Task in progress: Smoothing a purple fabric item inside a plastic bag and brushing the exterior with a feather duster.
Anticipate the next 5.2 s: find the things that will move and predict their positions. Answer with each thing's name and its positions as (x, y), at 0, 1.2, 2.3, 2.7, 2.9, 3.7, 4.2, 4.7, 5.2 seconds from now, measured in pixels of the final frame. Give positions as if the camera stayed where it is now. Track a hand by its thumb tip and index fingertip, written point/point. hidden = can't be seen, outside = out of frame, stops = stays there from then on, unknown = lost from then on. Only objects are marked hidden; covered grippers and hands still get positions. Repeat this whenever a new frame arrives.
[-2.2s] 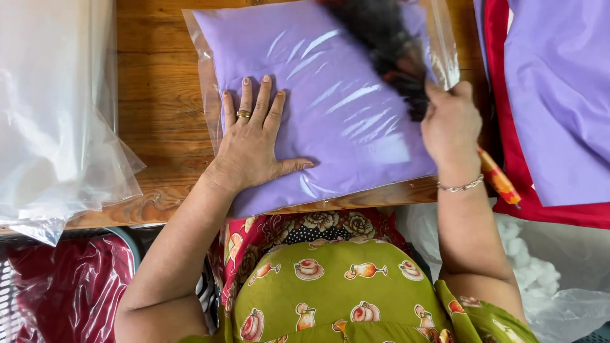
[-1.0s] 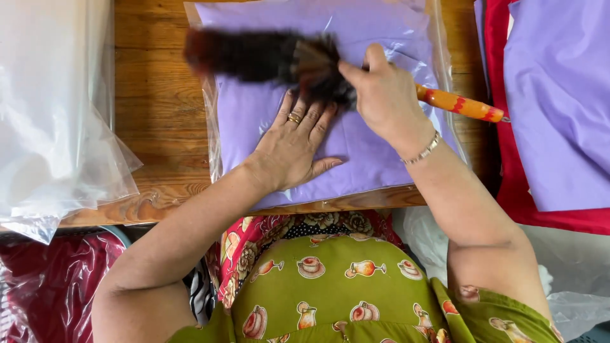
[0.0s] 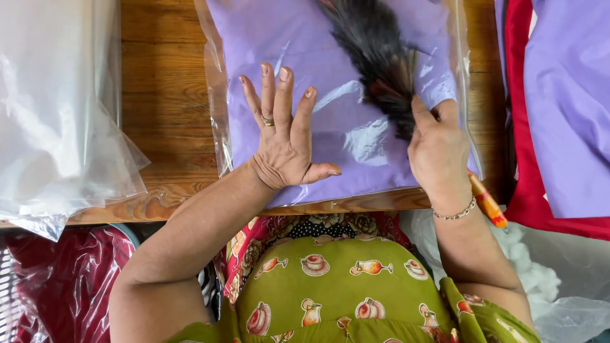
purple cushion in clear plastic bag: (335, 95) (335, 93) (310, 103) (309, 103) (304, 102) (321, 40) (308, 99) (306, 77) (317, 82)
dark feather duster with orange handle: (391, 74) (462, 66) (480, 64) (479, 70) stops
left hand: (337, 173)/(311, 92) (348, 145)/(322, 70) (319, 159)/(300, 90) (334, 177)/(316, 101) (332, 173)/(318, 101) (329, 90)/(345, 41) (353, 214)/(364, 183) (317, 121)/(373, 174) (335, 136)/(315, 77)
right hand: (418, 127)/(405, 101) (469, 119)/(467, 93) (427, 106)/(443, 80) (366, 70)/(383, 19) (364, 65)/(412, 18) (483, 34)/outside (443, 132)/(437, 117) (433, 107)/(436, 103) (472, 143)/(475, 160)

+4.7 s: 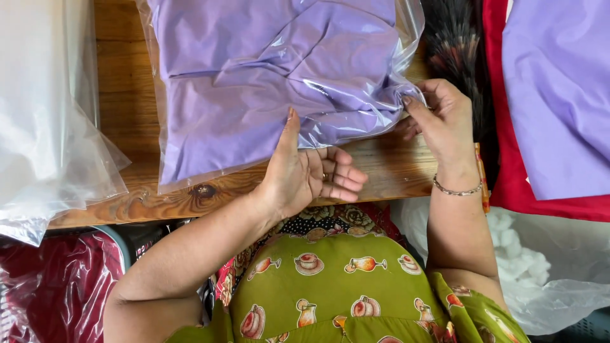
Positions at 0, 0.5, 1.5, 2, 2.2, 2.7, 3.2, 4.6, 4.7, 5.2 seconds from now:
purple cushion in clear plastic bag: (281, 71) (291, 76) (313, 89) (309, 86) (311, 88) (308, 89) (305, 90) (314, 96) stops
dark feather duster with orange handle: (456, 55) (456, 55) (291, 116) (287, 126) (363, 47) (307, 46) (387, 58) (309, 107) (315, 104) (306, 119)
left hand: (290, 113)/(349, 164) (310, 128)/(286, 70) (326, 142)/(304, 85) (321, 142)/(303, 87) (324, 143)/(303, 86) (313, 144)/(283, 78) (305, 135)/(267, 59) (293, 102)/(274, 82) (288, 110)/(271, 87) (299, 135)/(274, 95)
right hand: (409, 95)/(411, 92) (451, 130)/(455, 147) (373, 153)/(357, 127) (354, 164)/(344, 135) (398, 108)/(389, 79) (349, 99)/(337, 70) (416, 123)/(409, 95) (370, 160)/(363, 128) (374, 154)/(362, 127) (371, 152)/(356, 129)

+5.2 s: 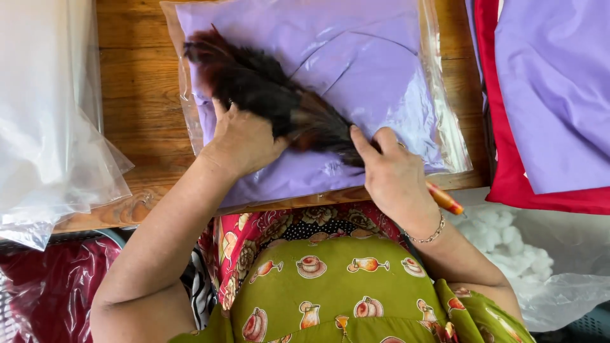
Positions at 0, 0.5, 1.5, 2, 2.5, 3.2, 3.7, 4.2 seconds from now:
purple cushion in clear plastic bag: (315, 97) (300, 111) (295, 127) (287, 125) (284, 122) (290, 107) stops
dark feather duster with orange handle: (307, 119) (350, 105) (379, 81) (378, 85) (367, 90) (381, 68) (411, 68) (395, 67)
left hand: (300, 134)/(275, 96) (307, 120)/(268, 84) (306, 132)/(257, 114) (312, 130)/(278, 83) (292, 112)/(252, 66) (313, 134)/(265, 60) (314, 132)/(260, 57) (311, 135)/(255, 57)
right hand: (372, 149)/(356, 127) (411, 151)/(400, 123) (431, 138)/(419, 109) (431, 139)/(419, 111) (412, 140)/(400, 115) (411, 141)/(403, 111) (432, 126)/(428, 98) (426, 130)/(418, 98)

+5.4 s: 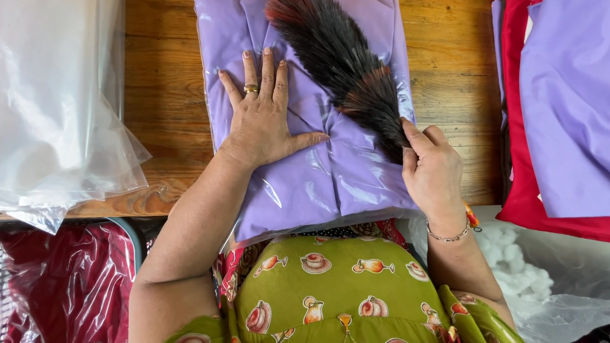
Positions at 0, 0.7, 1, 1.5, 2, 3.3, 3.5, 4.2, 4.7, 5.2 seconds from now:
dark feather duster with orange handle: (367, 95) (378, 85) (376, 85) (377, 88) (399, 82) (434, 67) (379, 100) (347, 110) (389, 84) (417, 64)
left hand: (328, 139)/(282, 62) (331, 137)/(284, 59) (332, 135)/(284, 60) (332, 135)/(285, 60) (333, 138)/(287, 61) (339, 144)/(292, 64) (336, 145)/(294, 68) (269, 93)/(247, 34) (305, 91)/(284, 58) (336, 138)/(298, 68)
right hand: (411, 151)/(404, 120) (411, 145)/(402, 113) (410, 145)/(403, 113) (410, 142)/(404, 112) (437, 146)/(429, 120) (447, 126)/(447, 106) (417, 154)/(411, 131) (391, 155)/(381, 133) (419, 144)/(414, 120) (441, 123)/(438, 101)

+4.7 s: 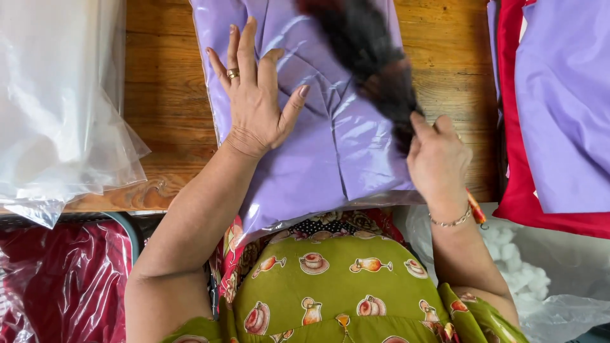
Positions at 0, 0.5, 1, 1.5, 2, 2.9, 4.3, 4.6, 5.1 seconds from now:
purple cushion in clear plastic bag: (310, 105) (308, 104) (320, 109) (317, 110) (317, 111) (321, 105) (308, 91) (316, 108) (324, 105)
dark feather duster with orange handle: (386, 81) (414, 62) (373, 62) (348, 53) (334, 114) (421, 74) (414, 59) (422, 65) (422, 64)
left hand: (303, 86)/(283, 54) (334, 134)/(297, 65) (333, 155)/(308, 89) (307, 71)/(277, 18) (306, 69)/(283, 14) (282, 50)/outside (350, 83)/(286, 40) (346, 150)/(348, 65) (381, 161)/(335, 91)
right hand: (417, 140)/(412, 116) (438, 120)/(435, 99) (410, 109)/(401, 90) (396, 102)/(383, 81) (397, 151)/(383, 124) (437, 135)/(435, 114) (450, 115)/(446, 87) (453, 115)/(454, 93) (450, 123)/(443, 95)

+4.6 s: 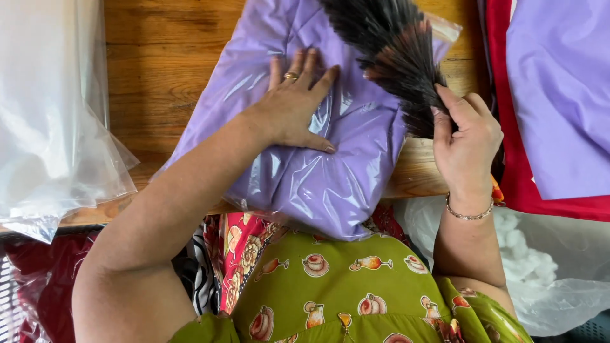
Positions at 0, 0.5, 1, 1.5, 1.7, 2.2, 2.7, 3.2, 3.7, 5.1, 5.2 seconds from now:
purple cushion in clear plastic bag: (300, 110) (308, 107) (322, 105) (326, 100) (318, 90) (319, 97) (320, 96) (318, 97) (318, 90) (322, 96) (316, 93)
dark feather duster with orange handle: (405, 59) (406, 57) (392, 66) (408, 54) (343, 99) (292, 86) (280, 102) (315, 23) (350, 34) (465, 57) (404, 83)
left hand: (334, 150)/(330, 64) (369, 160)/(318, 91) (286, 151)/(316, 128) (321, 157)/(321, 84) (300, 139)/(291, 107) (330, 141)/(307, 104) (326, 144)/(307, 99) (328, 140)/(307, 88) (319, 145)/(298, 98) (305, 115)/(280, 63) (306, 115)/(280, 63)
right hand: (441, 108)/(439, 86) (440, 115)/(430, 87) (432, 119)/(421, 98) (436, 110)/(430, 86) (418, 126)/(396, 107) (371, 99)/(350, 85) (348, 87)/(326, 77) (365, 59)/(346, 46) (389, 86)/(380, 63) (471, 127)/(474, 98) (436, 147)/(425, 121)

